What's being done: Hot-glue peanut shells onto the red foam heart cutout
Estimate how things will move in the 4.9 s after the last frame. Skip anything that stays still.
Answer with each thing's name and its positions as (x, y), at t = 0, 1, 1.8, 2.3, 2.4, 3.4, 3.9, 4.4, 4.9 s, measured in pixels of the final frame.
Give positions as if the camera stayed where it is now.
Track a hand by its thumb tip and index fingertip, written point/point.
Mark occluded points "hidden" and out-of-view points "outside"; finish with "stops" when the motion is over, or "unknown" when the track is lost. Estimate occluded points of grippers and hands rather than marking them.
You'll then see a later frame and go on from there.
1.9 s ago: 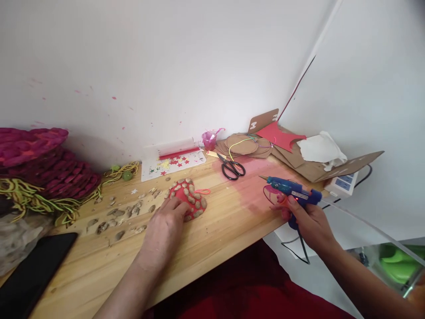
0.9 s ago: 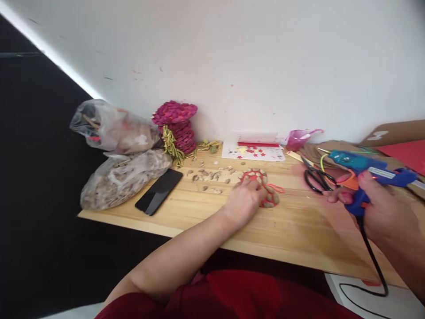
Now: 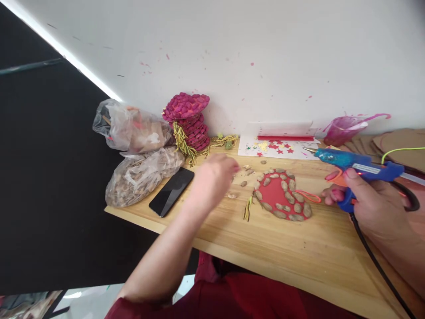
blue hot glue gun: (357, 167) (347, 167) (344, 168) (344, 168) (345, 168) hidden hidden hidden (342, 168)
peanut shell half: hidden hidden (243, 185) (237, 175) (238, 173) (244, 183) (238, 187) stops
left hand: (237, 169)/(238, 172) (226, 170)/(222, 171) (239, 187)/(240, 187) (238, 174)/(236, 174) (237, 172)/(238, 170) (233, 186)/(244, 186) (227, 189)/(231, 191) (229, 188)/(233, 189) (231, 191)/(235, 195)
right hand: (341, 170)/(333, 176) (332, 172)/(330, 181) (329, 171)/(327, 178) (330, 171)/(327, 181) (330, 171)/(324, 180) unknown

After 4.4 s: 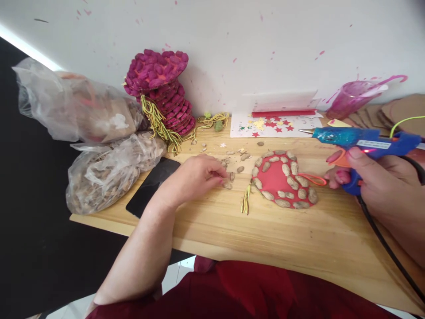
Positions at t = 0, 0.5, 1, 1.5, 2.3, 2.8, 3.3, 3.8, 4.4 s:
blue hot glue gun: hidden (365, 145) (362, 145) (369, 143) (379, 173) (365, 178) (360, 178) (366, 176) (361, 176)
peanut shell half: (227, 186) (227, 186) (231, 186) (238, 181) (276, 159) (277, 163) stops
left hand: (223, 179)/(228, 180) (225, 181)/(230, 186) (231, 184)/(232, 187) (238, 181)/(237, 180) (281, 162)/(272, 166) (284, 164)/(276, 168) stops

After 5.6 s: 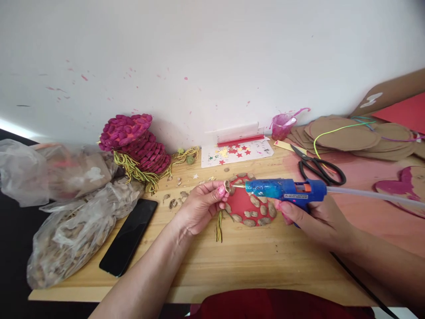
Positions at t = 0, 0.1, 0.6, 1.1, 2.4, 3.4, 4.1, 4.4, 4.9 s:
blue hot glue gun: (288, 191) (287, 196) (285, 196) (285, 196) (277, 182) (274, 181) stops
peanut shell half: (227, 186) (227, 186) (227, 187) (227, 187) (241, 207) (240, 209) stops
left hand: (228, 189)/(226, 192) (228, 189)/(225, 192) (228, 190)/(226, 191) (228, 190)/(226, 191) (233, 208)/(244, 207) (236, 212)/(244, 213) (230, 206)/(241, 205) (232, 205)/(241, 206) (236, 208)/(241, 211)
right hand: (278, 207)/(286, 217) (278, 211)/(287, 220) (277, 210)/(293, 222) (277, 210)/(294, 220) (270, 191)/(272, 205) stops

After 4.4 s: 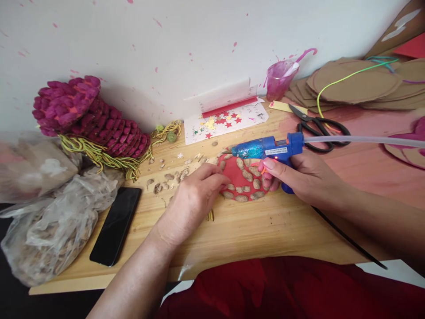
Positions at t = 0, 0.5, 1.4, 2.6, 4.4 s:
blue hot glue gun: (270, 149) (269, 149) (270, 147) (271, 143) (277, 136)
peanut shell half: (230, 187) (230, 188) (231, 187) hidden (237, 193)
left hand: (221, 184)/(231, 183) (226, 186)/(233, 188) (221, 183)/(232, 184) (234, 188)/(225, 188) (176, 176)/(181, 175)
right hand: (261, 162)/(265, 179) (261, 161)/(264, 178) (261, 161)/(268, 178) (262, 151)/(269, 173) (260, 143)/(270, 159)

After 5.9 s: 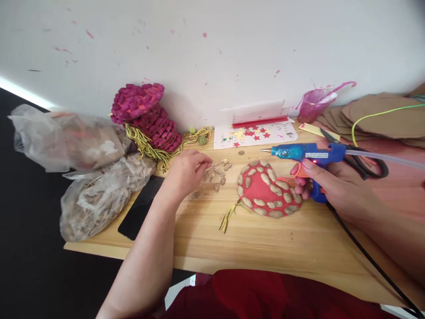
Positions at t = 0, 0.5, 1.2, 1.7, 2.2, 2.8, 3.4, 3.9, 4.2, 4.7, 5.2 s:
blue hot glue gun: (310, 156) (310, 155) (310, 154) (308, 155) (307, 154) (308, 154) (308, 154) (307, 155) (310, 155) (325, 151) (321, 180)
peanut shell half: (217, 187) (219, 186) (222, 184) (246, 193) (242, 190) (248, 194) (250, 193) (249, 194) (251, 194) (251, 184) (244, 171)
left hand: (208, 163)/(212, 164) (219, 179)/(222, 180) (220, 182)/(223, 186) (247, 190)/(249, 193) (245, 187)/(249, 186) (248, 190)/(253, 194) (246, 188)/(253, 190) (248, 191)/(254, 194) (248, 190)/(254, 194) (253, 183)/(250, 181) (245, 172)/(241, 172)
right hand: (299, 161)/(297, 175) (299, 161)/(296, 176) (298, 160)/(298, 178) (299, 161)/(297, 177) (299, 161)/(298, 179) (298, 160)/(299, 179) (298, 160)/(299, 180) (298, 160)/(297, 177) (301, 161)/(302, 179) (313, 160)/(306, 175) (302, 194)/(301, 200)

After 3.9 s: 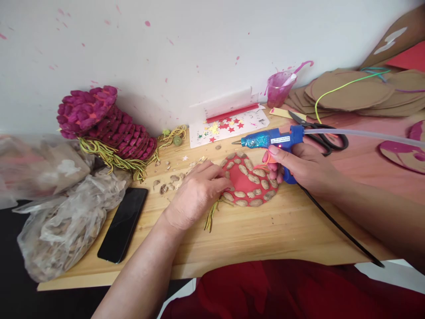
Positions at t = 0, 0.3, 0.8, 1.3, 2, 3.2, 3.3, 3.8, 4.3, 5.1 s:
blue hot glue gun: (274, 140) (276, 140) (287, 134) (286, 163) (280, 167) (279, 163) (281, 163) (279, 166) (276, 168) (284, 166)
peanut shell half: (230, 188) (231, 187) (228, 178) (217, 167) (218, 170) (219, 170) (217, 166) stops
left hand: (226, 186)/(234, 187) (227, 184)/(233, 187) (228, 178)/(226, 176) (216, 169)/(214, 169) (218, 170)/(218, 171) (218, 170)/(217, 171) (216, 169)/(215, 169) stops
right hand: (266, 147)/(269, 164) (268, 148)/(273, 164) (277, 146)/(276, 161) (272, 180)/(271, 188) (270, 182)/(274, 191) (271, 180)/(277, 189) (271, 180)/(275, 188) (271, 183)/(277, 192) (270, 185)/(275, 194) (272, 184)/(274, 190)

